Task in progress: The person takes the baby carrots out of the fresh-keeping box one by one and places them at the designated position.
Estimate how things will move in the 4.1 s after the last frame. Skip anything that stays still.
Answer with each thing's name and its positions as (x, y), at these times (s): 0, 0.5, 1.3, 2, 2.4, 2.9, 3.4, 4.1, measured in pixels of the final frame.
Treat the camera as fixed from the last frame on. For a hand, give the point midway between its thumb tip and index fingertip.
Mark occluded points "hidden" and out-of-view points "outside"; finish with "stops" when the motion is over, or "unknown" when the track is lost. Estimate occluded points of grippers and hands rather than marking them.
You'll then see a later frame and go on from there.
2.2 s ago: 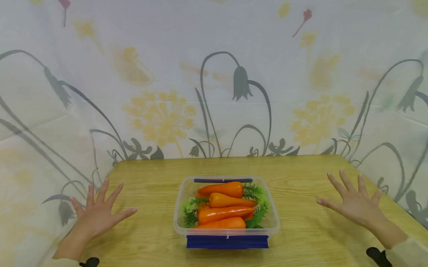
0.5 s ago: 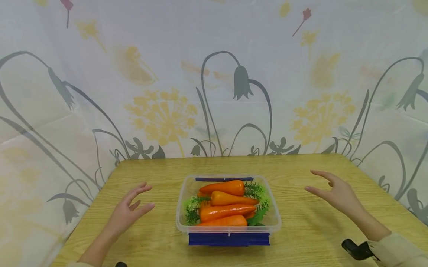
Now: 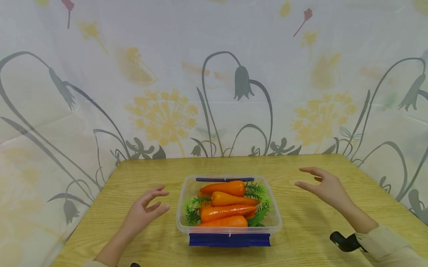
orange carrot with feathery green top: (227, 188) (227, 188) (227, 188) (227, 188) (227, 188) (227, 187) (236, 185) (255, 178)
left hand: (172, 199) (182, 206) (186, 210) stops
right hand: (299, 175) (286, 171) (260, 172) (238, 184) (236, 188) (235, 189) (246, 186) (262, 182)

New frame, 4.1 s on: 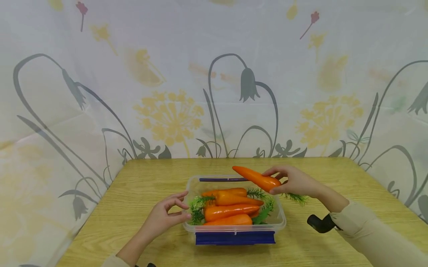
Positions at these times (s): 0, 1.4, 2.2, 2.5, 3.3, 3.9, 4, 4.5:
orange carrot with feathery green top: (259, 179) (288, 190) stops
right hand: (267, 184) (290, 191) (293, 184) (289, 176) (271, 168) (255, 171) (251, 171) (237, 176)

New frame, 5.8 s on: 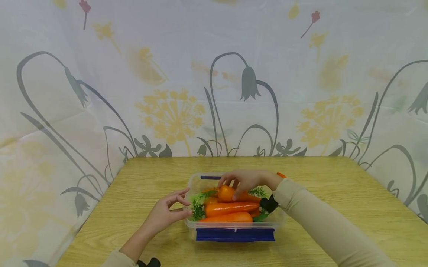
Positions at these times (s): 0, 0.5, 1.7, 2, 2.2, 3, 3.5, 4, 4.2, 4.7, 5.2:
yellow-orange carrot with feathery green top: (237, 195) (243, 190) (268, 169) (277, 168) (284, 170) (304, 182) (303, 188) (298, 190) (303, 190) stops
right hand: (226, 193) (232, 182) (266, 153) (276, 149) (284, 151) (303, 163) (302, 171) (298, 177) (301, 175) (300, 165) (283, 165)

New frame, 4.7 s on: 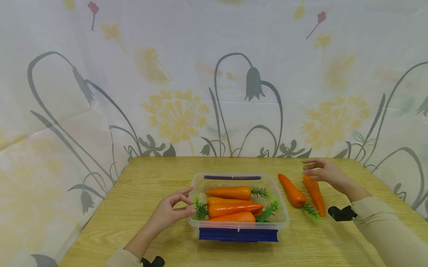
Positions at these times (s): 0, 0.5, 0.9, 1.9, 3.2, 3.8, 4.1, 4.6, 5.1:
glossy deep-orange carrot with green top: (232, 208) (232, 208) (232, 208) (232, 208) (236, 206) (246, 193) (254, 189) (269, 186) (284, 185)
right hand: (304, 166) (287, 165) (274, 167) (236, 188) (234, 202) (244, 188) (253, 184) (269, 180) (286, 179)

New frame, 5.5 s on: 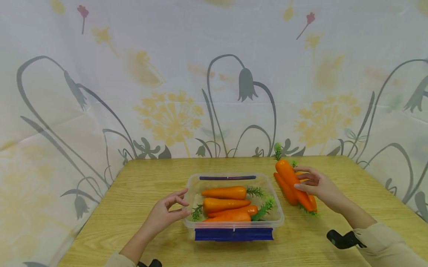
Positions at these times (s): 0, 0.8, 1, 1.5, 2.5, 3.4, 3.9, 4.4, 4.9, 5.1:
glossy deep-orange carrot with green top: (294, 182) (312, 184) (318, 188) (315, 191) stops
right hand: (295, 177) (315, 178) (319, 182) (317, 186) (307, 177) (276, 182) (257, 191) (241, 202) (234, 215) (234, 215)

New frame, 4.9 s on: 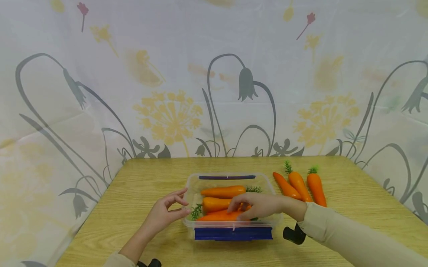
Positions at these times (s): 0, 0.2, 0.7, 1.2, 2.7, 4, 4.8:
matte orange carrot with broad dark leaves: (226, 217) (225, 216) (231, 209) (244, 202) (308, 184) (325, 190) (327, 196)
right hand: (234, 215) (234, 214) (239, 206) (255, 200) (316, 187) (329, 191) (327, 181)

